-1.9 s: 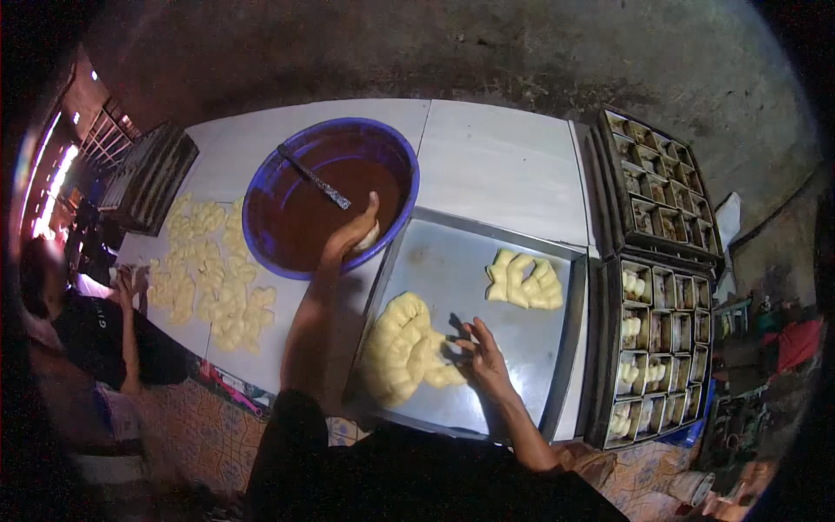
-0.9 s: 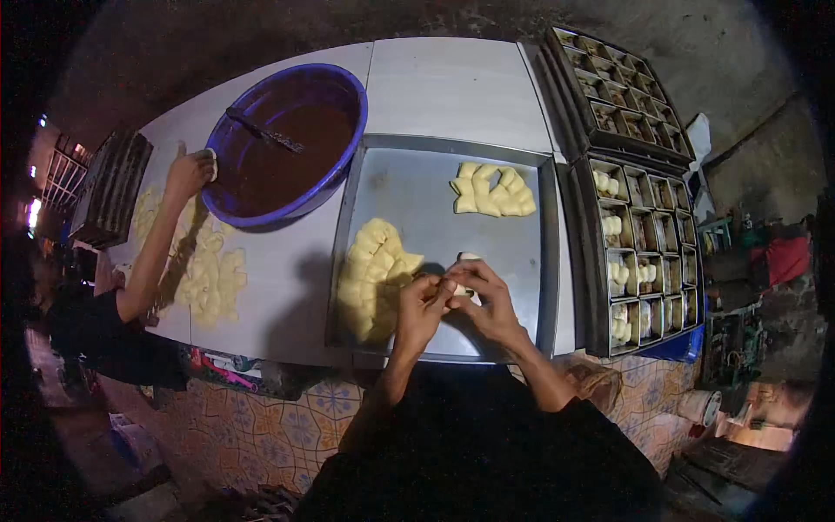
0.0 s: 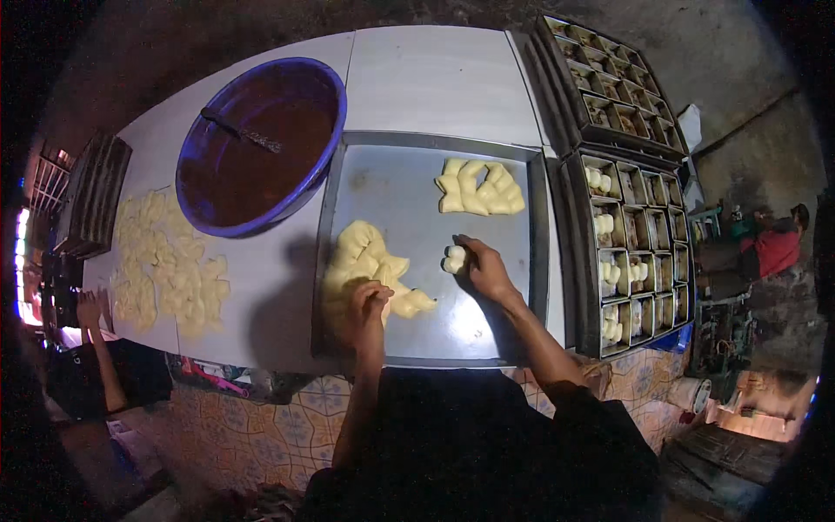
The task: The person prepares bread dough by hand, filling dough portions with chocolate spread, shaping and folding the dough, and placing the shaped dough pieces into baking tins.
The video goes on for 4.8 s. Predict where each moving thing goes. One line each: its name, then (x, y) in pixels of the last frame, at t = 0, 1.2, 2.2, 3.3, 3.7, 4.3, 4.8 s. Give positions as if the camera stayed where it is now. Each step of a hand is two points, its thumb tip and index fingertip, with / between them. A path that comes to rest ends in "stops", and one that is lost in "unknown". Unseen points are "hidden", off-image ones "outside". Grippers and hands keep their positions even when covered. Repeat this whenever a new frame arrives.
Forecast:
small filled dough ball: (451, 265) (451, 265) (451, 265) (451, 265) (451, 265) (484, 295) (626, 315)
pale dough piece: (457, 253) (460, 250) (460, 250) (460, 250) (460, 250) (486, 289) (632, 315)
pale dough piece: (415, 304) (437, 302) (401, 211) (449, 313) (466, 236) (489, 284) (640, 317)
left hand: (386, 290)/(380, 279) (417, 300)/(430, 286) (334, 173)/(380, 187) (446, 301)/(436, 270) (425, 253)/(432, 251) (393, 283)/(411, 268) (417, 282)/(420, 272)
right hand: (470, 258)/(460, 237) (420, 309)/(408, 283) (426, 240)/(418, 225) (447, 302)/(435, 281) (477, 242)/(465, 224) (480, 299)/(488, 269) (627, 314)/(653, 304)

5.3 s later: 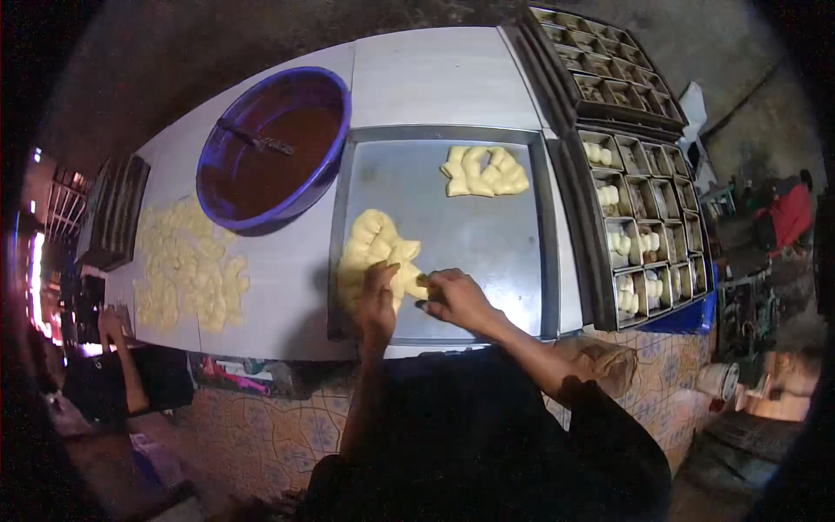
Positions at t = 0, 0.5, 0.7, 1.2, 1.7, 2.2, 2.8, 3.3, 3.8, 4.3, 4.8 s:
pale dough piece: (414, 281) (465, 251) (456, 265) (439, 229) (325, 168) (416, 242) (452, 288) (455, 276) (457, 264) stops
pale dough piece: hidden hidden hidden hidden hidden hidden hidden (409, 277) (466, 215) (447, 267) (432, 260)
left hand: (387, 282)/(386, 261) (437, 284)/(422, 253) (456, 271)/(444, 253) (343, 234)/(412, 211) (323, 144)/(322, 170) (415, 245)/(413, 233) (451, 282)/(440, 275) (399, 266)/(390, 250) (395, 260)/(386, 243) (432, 260)/(447, 242) (389, 247)/(424, 241)
right hand: (431, 297)/(431, 283) (471, 271)/(467, 239) (459, 261)/(457, 245) (432, 253)/(421, 208) (431, 235)/(442, 199) (430, 257)/(424, 242) (453, 276)/(454, 247) (442, 263)/(437, 214) (462, 235)/(453, 206) (449, 264)/(443, 241) (413, 269)/(409, 230)

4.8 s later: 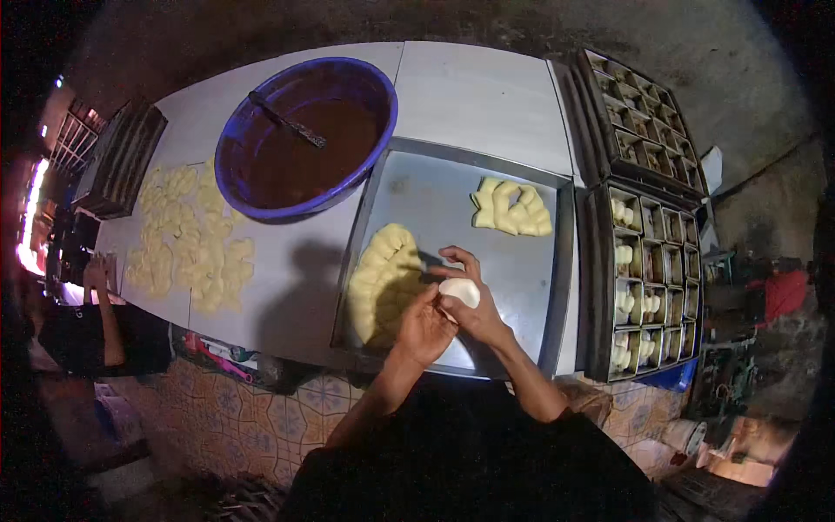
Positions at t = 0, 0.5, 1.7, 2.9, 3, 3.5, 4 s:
pale dough piece: (458, 292) (339, 184) (461, 318) (480, 285) stops
pale dough piece: hidden hidden hidden (433, 315) (471, 297) (462, 299) (459, 286)
left hand: (419, 273)/(454, 272) (339, 135)/(344, 175) (465, 310)/(454, 298) (404, 302)/(391, 259) (407, 300)/(392, 267) (455, 292)/(453, 261) (397, 281)/(449, 276)
right hand: (444, 301)/(441, 258) (453, 274)/(478, 229) (467, 303)/(464, 291) (427, 317)/(429, 295) (462, 304)/(464, 284) (461, 299)/(460, 283) (441, 300)/(440, 250)

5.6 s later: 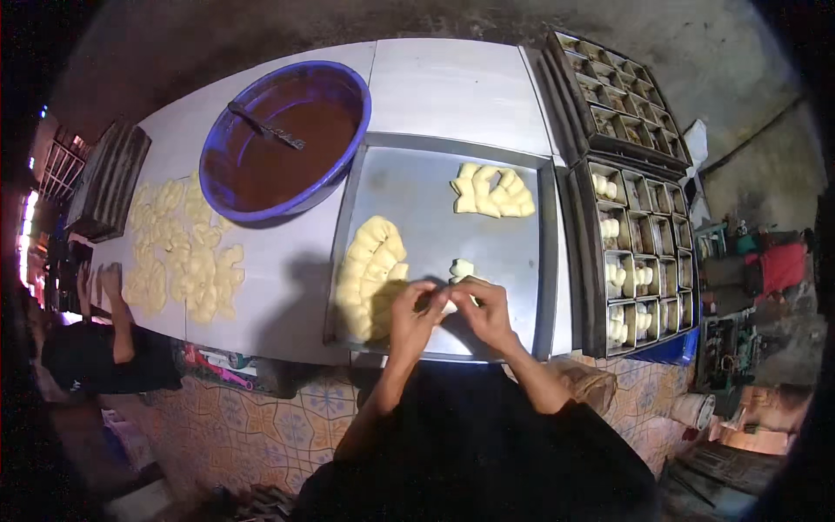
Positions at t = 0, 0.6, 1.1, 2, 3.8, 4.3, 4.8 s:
pale dough piece: (461, 282) (461, 282) (554, 297) (655, 311) (662, 320) stops
pale dough piece: (462, 268) (462, 268) (559, 288) (660, 310) (665, 317) stops
pale dough piece: (449, 304) (463, 256) (463, 260) (662, 310) hidden hidden hidden
pale dough piece: hidden hidden hidden hidden (377, 163) (351, 174) (423, 266)
left hand: (443, 292)/(439, 291) (435, 274)/(431, 270) (429, 274)/(426, 270) (479, 278)/(476, 271) (319, 157)/(364, 156) (319, 146)/(356, 177) (417, 269)/(412, 255)
right hand: (448, 293)/(444, 284) (471, 260)/(465, 241) (445, 269)/(454, 253) (671, 308)/(678, 310) (425, 275)/(434, 211) (435, 233)/(433, 212) (436, 274)/(429, 253)

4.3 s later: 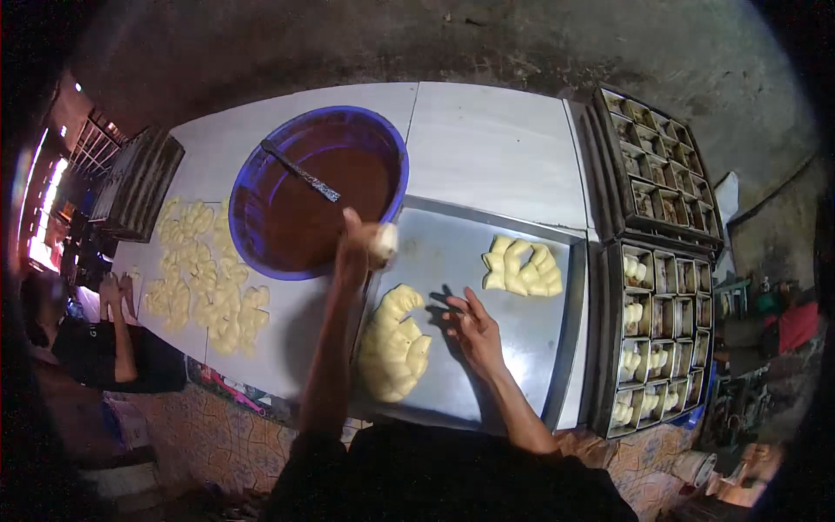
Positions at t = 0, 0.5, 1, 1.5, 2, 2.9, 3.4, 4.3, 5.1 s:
pale dough piece: (384, 241) (446, 347) (452, 375) (457, 334) hidden hidden hidden hidden hidden
pale dough piece: hidden hidden hidden (417, 347) (465, 349) (339, 203) (431, 309) (460, 381) hidden
left hand: (353, 211)/(389, 242) (439, 351)/(437, 334) (451, 370)/(439, 346) (398, 359)/(378, 327) (437, 364)/(416, 325) (346, 192)/(356, 209) (377, 275)/(432, 286) (458, 372)/(446, 342) (414, 362)/(388, 328)
right hand: (462, 313)/(462, 287) (457, 356)/(453, 336) (455, 368)/(455, 344) (461, 350)/(457, 320) (460, 355)/(474, 341) (448, 353)/(468, 292) (452, 313)/(439, 308) (459, 365)/(456, 343) (440, 331)/(429, 309)

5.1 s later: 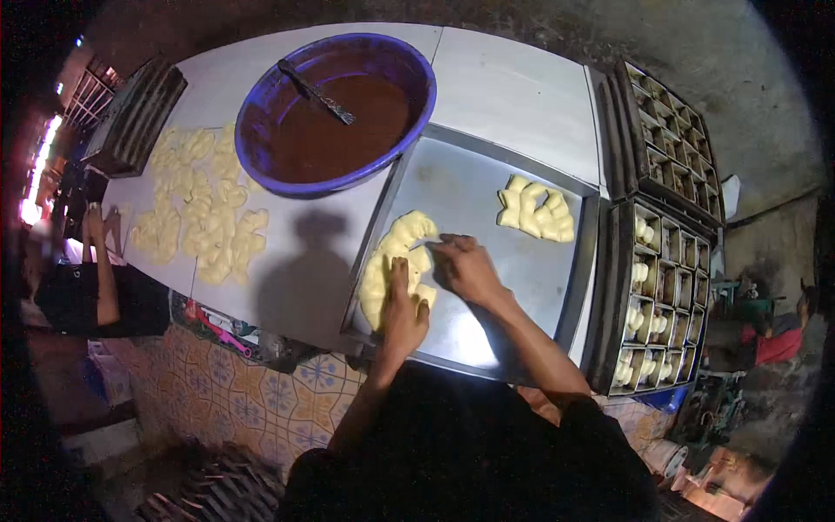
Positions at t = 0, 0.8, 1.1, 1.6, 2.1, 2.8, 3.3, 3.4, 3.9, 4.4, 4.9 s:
pale dough piece: hidden (470, 288) (470, 288) (470, 288) (470, 288) (470, 288) (470, 288) (466, 286) (490, 290) (602, 308) (678, 319)
pale dough piece: hidden hidden hidden (464, 278) (464, 278) (464, 278) (464, 278) (463, 278) (484, 277) (599, 301) (678, 317)
pale dough piece: (425, 296) (463, 286) (484, 248) (388, 145) (455, 261) (466, 321) (456, 268) (459, 271) (480, 266) (688, 309) (676, 314)
left hand: (419, 298)/(396, 258) (457, 280)/(454, 275) (367, 241)/(478, 222) (378, 104)/(387, 150) (454, 263)/(446, 235) (465, 305)/(459, 289) (425, 272)/(427, 263) (437, 270)/(440, 258) (440, 251)/(438, 233) (544, 292)/(546, 291) (500, 297)/(502, 293)
right hand: (447, 268)/(438, 244) (482, 264)/(469, 253) (480, 279)/(470, 218) (482, 255)/(487, 220) (456, 278)/(456, 258) (462, 312)/(449, 293) (464, 273)/(454, 263) (471, 276)/(458, 260) (478, 264)/(477, 256) (691, 307)/(678, 304) (669, 334)/(680, 312)

